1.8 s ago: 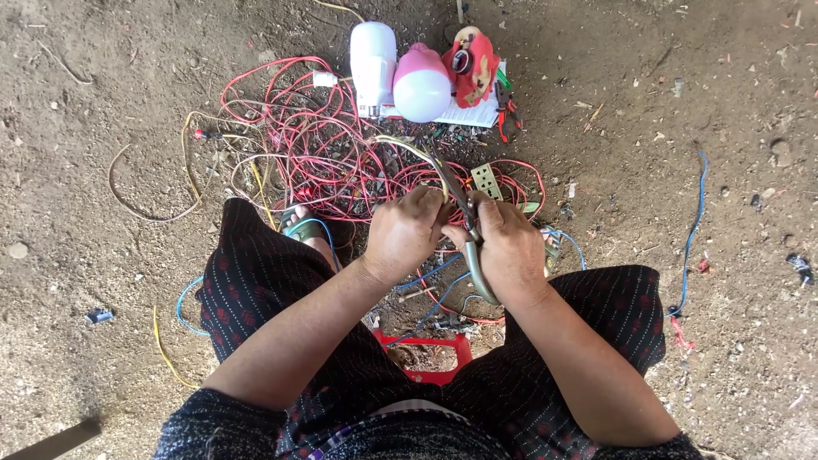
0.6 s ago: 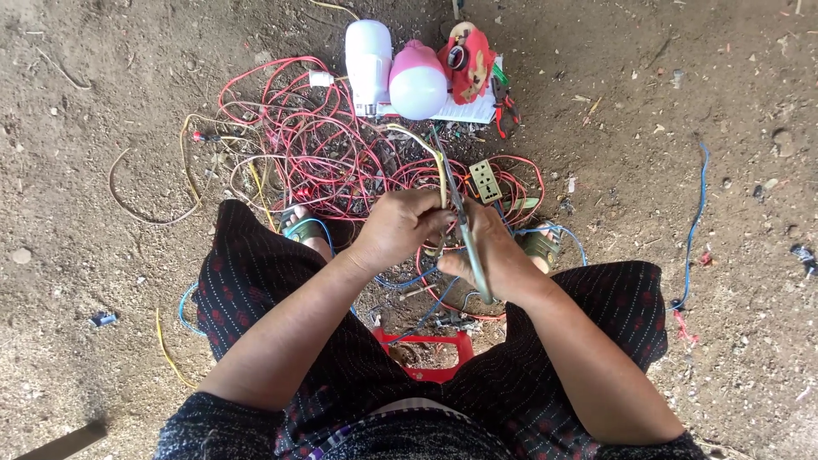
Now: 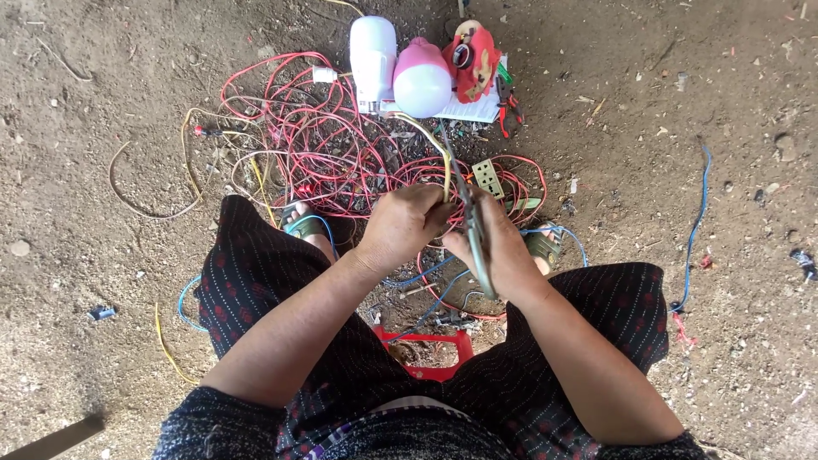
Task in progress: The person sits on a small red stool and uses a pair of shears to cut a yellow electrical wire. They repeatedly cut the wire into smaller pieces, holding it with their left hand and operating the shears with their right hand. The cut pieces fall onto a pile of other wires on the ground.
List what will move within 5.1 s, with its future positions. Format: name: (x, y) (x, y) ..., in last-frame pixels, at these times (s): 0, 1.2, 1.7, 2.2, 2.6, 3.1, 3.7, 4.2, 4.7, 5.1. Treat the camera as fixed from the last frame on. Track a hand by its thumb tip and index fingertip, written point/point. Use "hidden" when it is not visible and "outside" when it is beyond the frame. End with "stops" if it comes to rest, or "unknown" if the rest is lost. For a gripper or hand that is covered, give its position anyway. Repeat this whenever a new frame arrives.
metal shears with pale green handles: (469, 217) (469, 217) (468, 218) (484, 204) (462, 220) (498, 192) (501, 191) (528, 190) (551, 178) (539, 199)
short yellow electrical wire: (447, 169) (442, 169) (437, 170) (430, 175) (423, 163) (420, 153) (415, 155) (402, 149) (435, 201) (443, 202)
left hand: (447, 208)/(434, 210) (438, 206)/(425, 209) (428, 209)/(421, 208) (432, 212)/(435, 207) (423, 203)/(426, 189) (406, 177)/(414, 154) (394, 163)/(387, 166) (381, 150)/(370, 154) (423, 198)/(403, 190) (433, 199)/(407, 191)
right hand: (446, 233)/(460, 193) (454, 227)/(460, 204) (455, 226)/(457, 213) (439, 251)/(462, 167) (443, 245)/(455, 195) (478, 208)/(482, 182) (482, 207)/(480, 182) (506, 192)/(503, 183) (516, 207)/(521, 161) (503, 223)/(501, 191)

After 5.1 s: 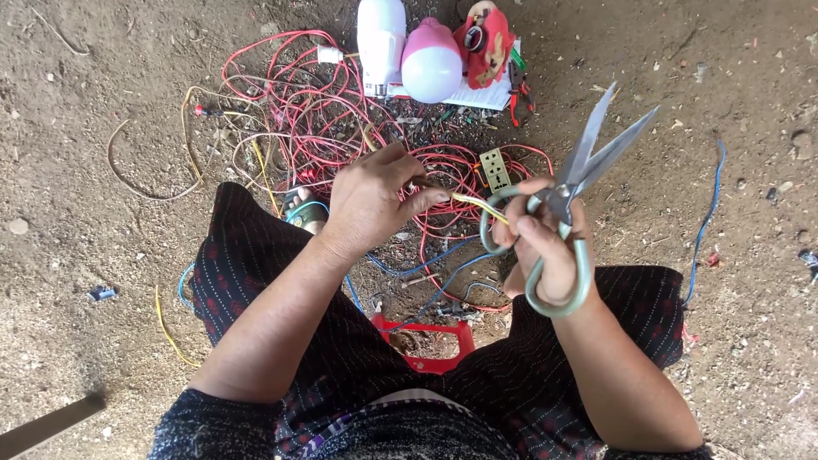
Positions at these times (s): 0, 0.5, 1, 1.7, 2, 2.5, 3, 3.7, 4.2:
metal shears with pale green handles: (559, 198) (526, 225) (467, 265) (505, 222) (489, 207) (486, 212) (486, 213) (484, 206) (487, 215)
short yellow electrical wire: (456, 197) (462, 191) (455, 186) (407, 138) (401, 125) (429, 130) (446, 131) (451, 123) (461, 132)
left hand: (446, 194)/(419, 184) (448, 188)/(417, 180) (472, 200)/(477, 209) (444, 195)/(451, 191) (439, 193)/(444, 193) (434, 196)/(440, 207) (425, 199)/(432, 207) (437, 190)/(441, 192) (419, 188)/(433, 202)
right hand: (519, 221)/(518, 188) (483, 244)/(483, 217) (452, 259)/(449, 231) (487, 222)/(499, 188) (493, 221)/(493, 182) (493, 219)/(490, 188) (495, 219)/(486, 186) (482, 224)/(493, 183) (483, 227)/(491, 192)

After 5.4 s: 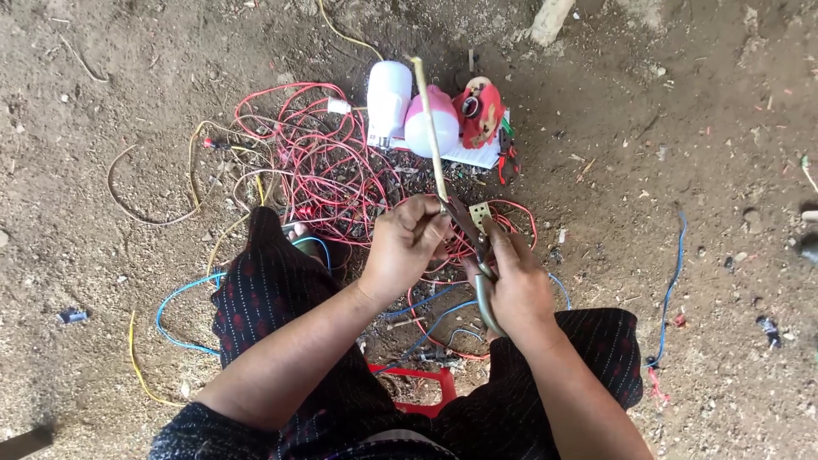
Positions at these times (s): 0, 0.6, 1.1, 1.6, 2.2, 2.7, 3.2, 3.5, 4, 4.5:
metal shears with pale green handles: (478, 245) (481, 248) (485, 264) (479, 248) (482, 242) (485, 241) (483, 244) (480, 245) (497, 252) (530, 219)
short yellow electrical wire: (433, 147) (424, 151) (450, 172) (451, 156) (432, 154) (441, 161) (429, 166) (424, 165) (448, 170) (493, 215)
left hand: (442, 217)/(446, 218) (447, 219)/(452, 230) (431, 231)/(440, 245) (443, 217)/(454, 231) (443, 218)/(455, 233) (457, 228)/(458, 248) (456, 228)/(450, 247) (445, 223)/(443, 239) (432, 213)/(437, 229) (473, 251)/(472, 270)
right hand: (470, 256)/(490, 218) (478, 256)/(485, 221) (478, 282)/(478, 250) (446, 302)/(495, 209) (467, 261)/(490, 214) (477, 257)/(492, 213) (477, 259)/(488, 219) (476, 260)/(483, 226) (473, 267)/(486, 224) (507, 238)/(514, 200)

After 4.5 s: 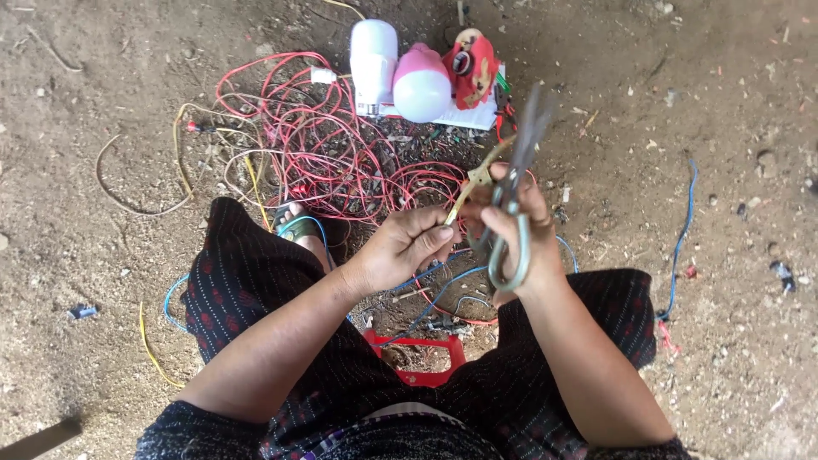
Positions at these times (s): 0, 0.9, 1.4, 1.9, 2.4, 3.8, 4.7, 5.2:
metal shears with pale green handles: (509, 189) (553, 173) (502, 176) (476, 193) (504, 192) (464, 246) (454, 225) (460, 226)
short yellow electrical wire: (468, 188) (525, 167) (465, 199) (442, 161) (464, 127) (382, 150) (388, 115) (391, 105)
left hand: (448, 229)/(449, 249) (463, 240)/(479, 243) (473, 260)/(481, 270) (464, 234)/(467, 233) (449, 235)/(440, 251) (412, 202)/(414, 214) (406, 205)/(407, 207) (416, 199)/(434, 191)
right hand: (485, 212)/(492, 170) (509, 181)/(559, 159) (474, 201)/(484, 176) (458, 208)/(460, 178) (464, 222)/(482, 161) (445, 253)/(454, 220) (433, 269)/(456, 202) (443, 248)/(461, 194)

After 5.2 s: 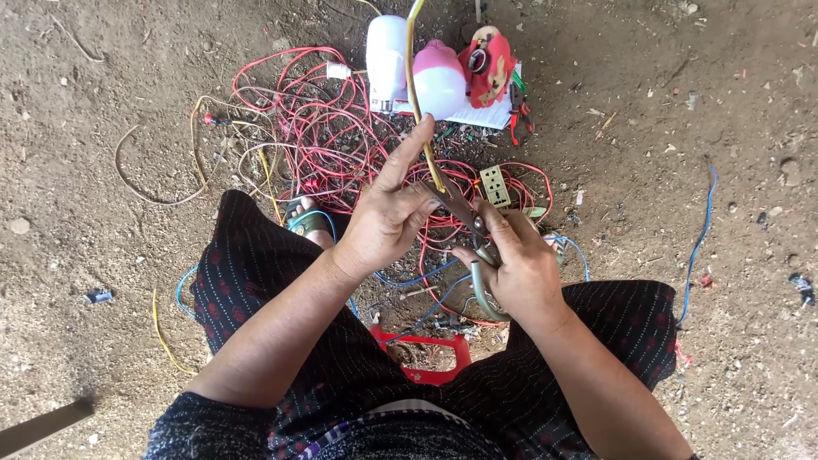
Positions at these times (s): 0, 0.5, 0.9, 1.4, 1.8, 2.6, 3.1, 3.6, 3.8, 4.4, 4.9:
metal shears with pale green handles: (477, 226) (478, 228) (477, 222) (477, 214) (476, 218) (487, 221) (601, 166) (573, 215) (584, 219) (498, 184) (504, 234)
short yellow electrical wire: (414, 102) (406, 101) (412, 103) (395, 111) (408, 109) (424, 138) (537, 184) (537, 203) (542, 230) (497, 223) (437, 140)
left hand: (434, 198)/(453, 190) (435, 195)/(452, 191) (434, 189)/(436, 190) (429, 193)/(432, 200) (444, 201)/(453, 195) (435, 194)/(445, 199) (457, 223)/(461, 241) (475, 229)/(481, 218) (495, 251)/(504, 247) (499, 265)/(501, 276) (418, 197)/(437, 199)
right hand: (458, 247)/(479, 194) (463, 248)/(482, 200) (462, 242)/(480, 202) (449, 254)/(483, 180) (449, 261)/(491, 184) (476, 218)/(480, 197) (551, 182)/(576, 151) (554, 187)/(595, 165) (568, 192)/(607, 165) (480, 190)/(480, 179) (468, 279)/(502, 175)

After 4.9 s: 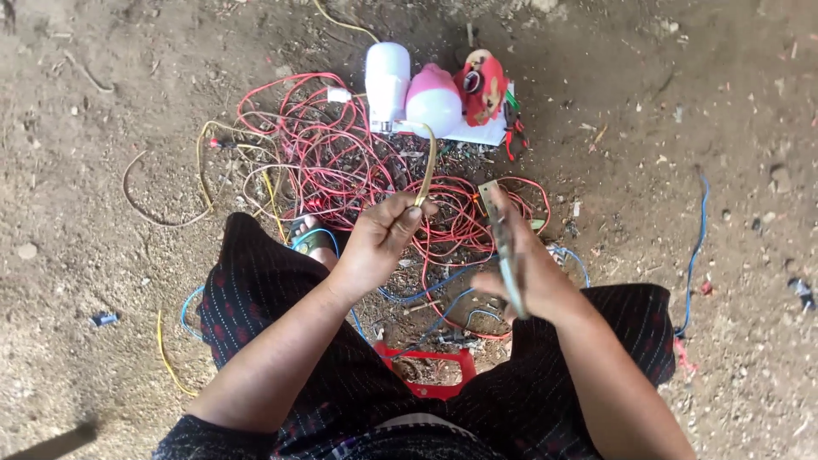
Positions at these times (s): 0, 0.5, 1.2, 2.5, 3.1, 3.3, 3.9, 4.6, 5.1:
metal shears with pale green handles: (501, 243) (465, 238) (466, 240) (472, 263) (458, 243) (457, 241) (467, 243) (478, 238) (466, 234)
short yellow electrical wire: (432, 156) (415, 177) (413, 210) (396, 168) (419, 215) (417, 213) (426, 239) (413, 189) (385, 146)
left hand: (416, 210)/(434, 211) (399, 211)/(413, 223) (405, 222)/(417, 231) (404, 218)/(404, 229) (408, 225)/(418, 241) (405, 218)/(417, 234) (408, 211)/(423, 224) (392, 190)/(399, 198) (416, 205)/(408, 202)
right hand: (468, 288)/(496, 186) (473, 259)/(463, 211) (459, 264)/(461, 212) (461, 280)/(458, 229) (443, 285)/(458, 211) (442, 285)/(458, 212) (459, 269)/(465, 214) (453, 278)/(476, 211) (458, 270)/(471, 205)

